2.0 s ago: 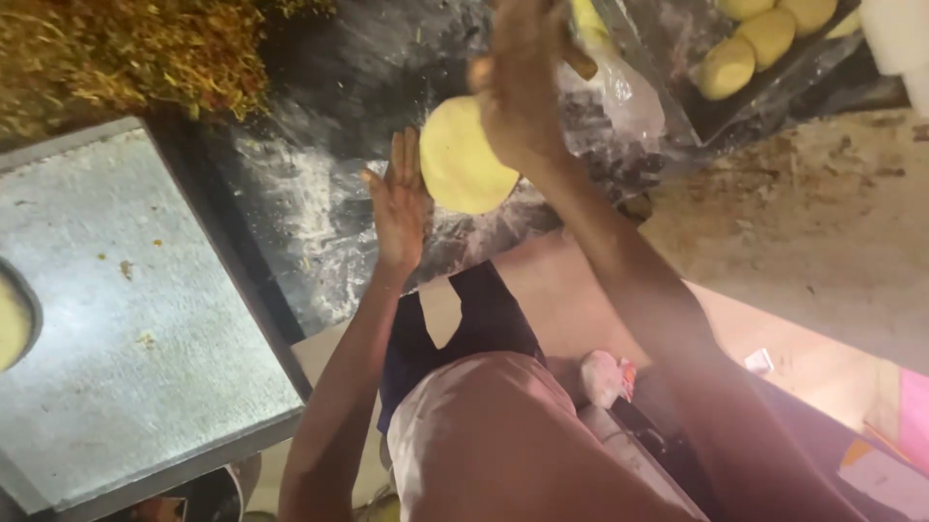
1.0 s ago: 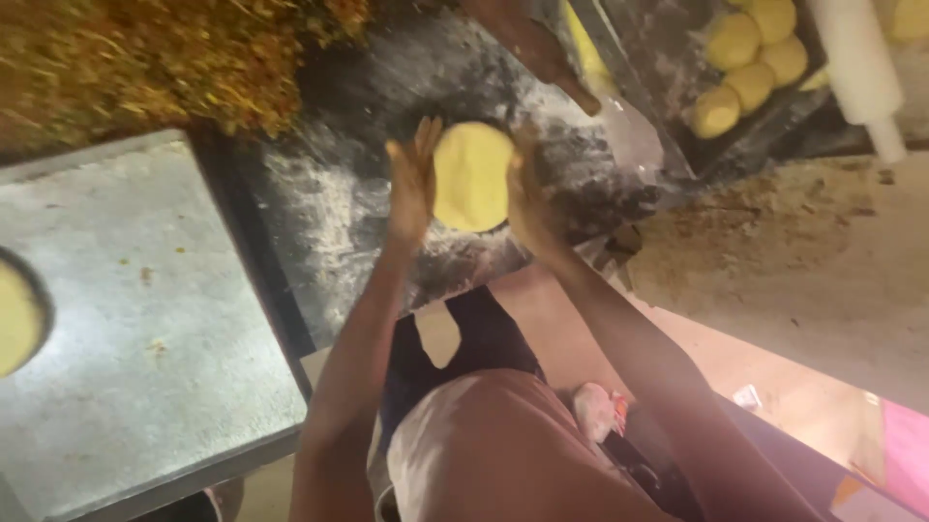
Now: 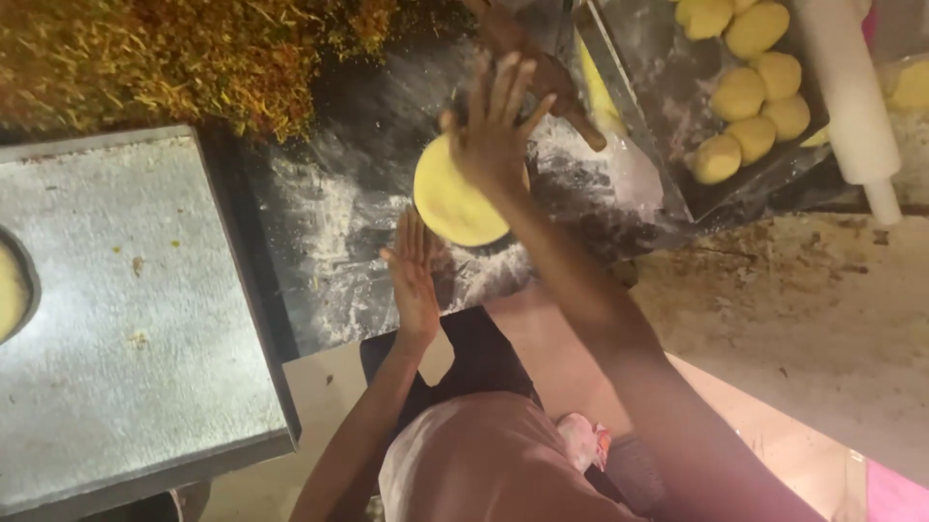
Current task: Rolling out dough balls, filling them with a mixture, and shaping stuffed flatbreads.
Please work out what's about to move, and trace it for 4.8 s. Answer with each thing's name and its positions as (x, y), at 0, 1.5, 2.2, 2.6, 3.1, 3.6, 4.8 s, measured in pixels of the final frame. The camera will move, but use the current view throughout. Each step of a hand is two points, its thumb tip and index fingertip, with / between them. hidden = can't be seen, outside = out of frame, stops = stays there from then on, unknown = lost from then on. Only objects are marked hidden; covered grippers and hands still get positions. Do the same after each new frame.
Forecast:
yellow dough disc: (469, 188) (468, 202) (450, 203) (464, 204) (458, 202) (454, 187) (452, 227)
left hand: (381, 252)/(403, 208) (372, 242)/(402, 199) (451, 268)/(435, 231) (451, 277)/(447, 250) (450, 278)/(439, 245) (448, 301)/(418, 263) (388, 337)/(368, 324)
right hand: (445, 128)/(451, 79) (458, 161)/(487, 106) (447, 127)/(477, 80) (451, 181)/(463, 130) (417, 117)/(423, 65) (409, 177)/(418, 121) (461, 193)/(447, 157)

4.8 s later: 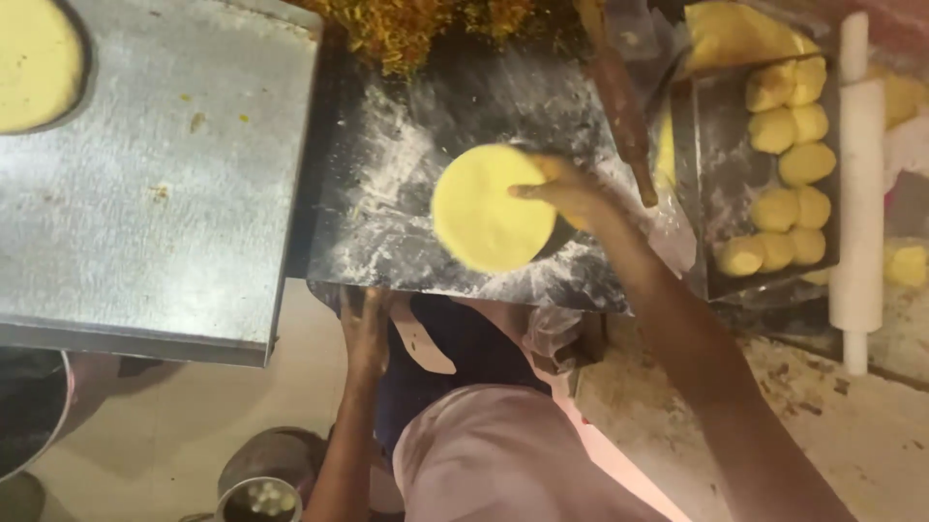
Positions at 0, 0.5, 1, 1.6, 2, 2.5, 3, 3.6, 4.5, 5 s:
yellow dough disc: (493, 207) (127, 220) (10, 47) (154, 80) stops
brown wooden rolling pin: (618, 101) (618, 101) (618, 101) (618, 101) (605, 75) (441, 168) (385, 183) (498, 170) (443, 278) (375, 330)
yellow dough piece: hidden hidden hidden hidden hidden (502, 246) (496, 229) (478, 212) (466, 197) (569, 166)
left hand: (370, 292)/(351, 277) (241, 252)/(242, 228) (76, 83)/(86, 71) (377, 128)/(381, 108) (617, 109)/(574, 64) (381, 215)/(377, 144) (348, 215)/(356, 158) (439, 180)/(441, 150) (380, 263)/(400, 244) (333, 329)/(340, 301)
right hand: (510, 187)/(509, 155) (267, 184)/(266, 160) (120, 46)/(124, 2) (701, 183)/(722, 176) (744, 146)/(758, 151) (490, 227)/(512, 217) (498, 215)/(508, 211) (547, 175)/(586, 128) (498, 182)/(531, 166) (541, 181)/(549, 165)

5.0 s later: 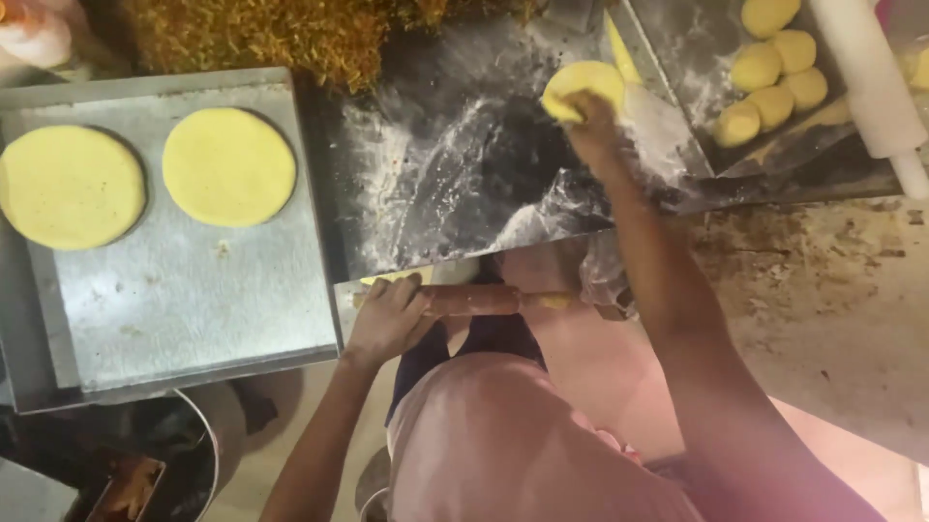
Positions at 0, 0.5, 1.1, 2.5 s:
brown wooden rolling pin: (462, 300) (473, 216) (460, 193) (482, 239)
yellow dough piece: (584, 91) (480, 155) (477, 144) (492, 173)
left hand: (434, 320)/(430, 296) (457, 220)/(440, 194) (449, 201)/(433, 168) (443, 255)/(437, 229)
right hand: (563, 119)/(564, 100) (529, 166)/(533, 154) (527, 154)/(536, 144) (542, 164)/(559, 140)

